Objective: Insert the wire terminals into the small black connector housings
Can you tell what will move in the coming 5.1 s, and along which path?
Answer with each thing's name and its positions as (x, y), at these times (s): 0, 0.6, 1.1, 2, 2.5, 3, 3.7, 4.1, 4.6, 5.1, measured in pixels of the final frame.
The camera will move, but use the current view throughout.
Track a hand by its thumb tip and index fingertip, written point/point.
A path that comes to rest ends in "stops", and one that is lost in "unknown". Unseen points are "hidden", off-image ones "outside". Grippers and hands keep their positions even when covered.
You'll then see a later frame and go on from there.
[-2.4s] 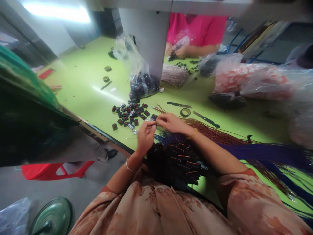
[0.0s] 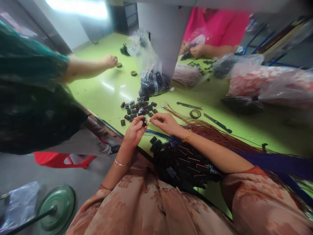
small black connector housing: (144, 122) (147, 123) (148, 124) (154, 124) (154, 123) (156, 123) (157, 123) (159, 123) stops
blue wire with metal terminal: (151, 121) (152, 125) (153, 126) (163, 126) (164, 126) hidden hidden hidden hidden hidden
blue wire with metal terminal: hidden hidden hidden hidden (162, 117) (161, 122) (162, 123) (163, 123) (162, 123) (167, 123)
left hand: (143, 122)/(143, 117) (147, 122)/(147, 118) (149, 123)/(146, 120) (153, 124)/(152, 120) (155, 123)/(154, 120) (156, 123)/(155, 119) (157, 123)/(157, 120) (160, 123)/(157, 120) (159, 121)/(156, 119) (161, 122)/(158, 120)
right hand: (152, 121)/(152, 124) (154, 124)/(158, 130) (154, 126)/(156, 129) (171, 120)/(171, 121) (164, 118)/(164, 120) (163, 124)/(164, 125) stops

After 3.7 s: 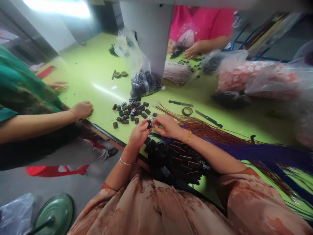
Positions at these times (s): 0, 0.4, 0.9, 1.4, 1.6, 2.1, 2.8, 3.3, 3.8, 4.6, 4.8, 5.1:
small black connector housing: (150, 124) (151, 123) (151, 123) (152, 123) (151, 122) (153, 123) (156, 118) (157, 120) (158, 122) hidden hidden hidden
blue wire with metal terminal: (154, 123) (155, 123) (154, 123) (159, 123) (161, 124) (162, 124) hidden hidden hidden hidden hidden hidden
brown wire with metal terminal: hidden hidden hidden hidden hidden (159, 107) (161, 117) (161, 119) (162, 122) hidden hidden hidden
left hand: (149, 124)/(149, 120) (152, 123)/(149, 121) (151, 121)/(148, 119) (153, 123)/(150, 120) (152, 122)/(150, 120) (153, 122)/(151, 120) (156, 118)/(154, 115) (156, 119)/(155, 116) (159, 120)/(157, 118) (175, 131)/(177, 125) (208, 160)/(203, 149) (170, 149)/(174, 143)
right hand: (155, 126)/(156, 127) (156, 126)/(156, 127) (155, 125)/(154, 124) (156, 124)/(156, 125) (164, 109)/(164, 112) (162, 109)/(162, 109) (163, 117)/(164, 119) (162, 119)/(164, 121) (162, 122)/(163, 123) (164, 115)/(165, 118) (153, 126)/(155, 128) (145, 132)/(145, 132)

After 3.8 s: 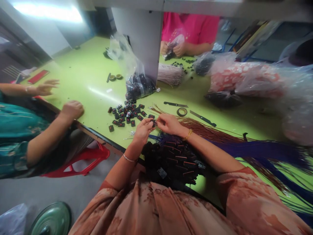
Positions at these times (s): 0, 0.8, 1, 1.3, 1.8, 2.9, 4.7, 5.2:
small black connector housing: (112, 129) (112, 129) (112, 129) (112, 129) (114, 130) (136, 127) (98, 106) (99, 105)
left hand: (155, 122)/(152, 120) (170, 132)/(171, 126) (202, 159)/(198, 149) (165, 151)/(168, 145) (113, 133)/(118, 127) (136, 127)/(137, 122) (102, 105)/(102, 102) (105, 112)/(105, 107)
right hand: (158, 123)/(159, 124) (158, 116)/(160, 120) (149, 128)/(150, 130) (141, 134)/(141, 135) (139, 130)/(140, 131) (143, 129)/(145, 131) (145, 133)/(146, 134) (146, 134)/(147, 135)

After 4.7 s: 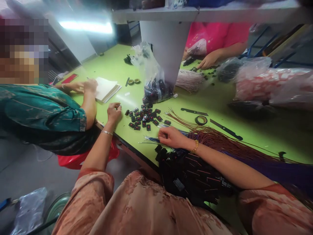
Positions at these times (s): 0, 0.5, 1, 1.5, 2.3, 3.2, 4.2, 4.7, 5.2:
small black connector housing: (127, 112) (122, 111) (117, 113) (125, 118) (148, 130) (155, 133) (155, 137) (155, 136) (156, 134)
left hand: (121, 107)/(121, 104) (123, 113)/(123, 109) (119, 115)/(118, 111) (126, 120)/(126, 114) (148, 131)/(148, 126) (156, 134)/(153, 129) (118, 109)/(118, 103) unknown

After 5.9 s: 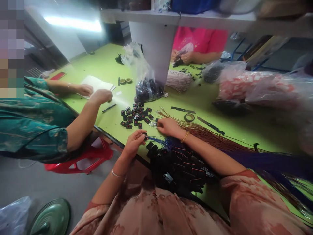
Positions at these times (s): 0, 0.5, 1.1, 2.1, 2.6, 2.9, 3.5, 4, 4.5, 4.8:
small black connector housing: (145, 136) (150, 130) (154, 128) (157, 129) stops
brown wire with metal terminal: hidden hidden hidden hidden (159, 112) (160, 113) (162, 126) (161, 127) hidden hidden
left hand: (146, 135)/(146, 132) (152, 129)/(151, 126) (155, 128)/(155, 124) (158, 127)/(155, 126) (159, 128)/(156, 126) (158, 127)/(156, 125) (158, 126)/(157, 124) (158, 127)/(156, 124) (160, 128)/(157, 125) (161, 129)/(158, 127)
right hand: (159, 127)/(159, 128) (160, 125)/(160, 127) (160, 131)/(161, 131) (160, 133)/(160, 134) (162, 115)/(162, 117) (162, 116)/(161, 118) (163, 127)/(165, 130) (162, 126)/(164, 130) (161, 128)/(162, 131) (161, 130)/(163, 132)

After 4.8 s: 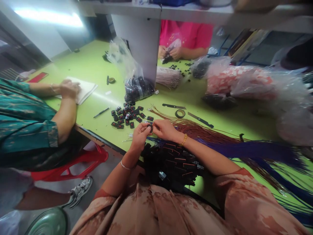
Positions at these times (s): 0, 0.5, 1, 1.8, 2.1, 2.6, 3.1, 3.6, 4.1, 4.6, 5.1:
small black connector housing: hidden hidden (121, 128) (133, 128) (135, 129) (135, 129) (136, 130) (138, 132) (137, 131) (140, 129) (141, 129)
blue wire with metal terminal: hidden hidden hidden (138, 128) (140, 130) (140, 130) (140, 131) (144, 132) (148, 133) (150, 130) (150, 130)
left hand: (152, 127)/(149, 125) (192, 159)/(194, 155) (120, 129)/(124, 128) (133, 128)/(132, 125) (135, 129)/(134, 126) (135, 129)/(134, 126) (135, 130)/(134, 127) (138, 131)/(135, 129) (138, 130)/(134, 128) (141, 128)/(138, 126) (142, 128)/(139, 126)
right hand: (153, 129)/(155, 131) (146, 133)/(147, 135) (143, 135)/(143, 135) (140, 130)/(141, 131) (140, 132)/(142, 132) (140, 131)/(143, 132) (139, 132)/(142, 133) (141, 133)/(143, 135) (150, 118)/(150, 120) stops

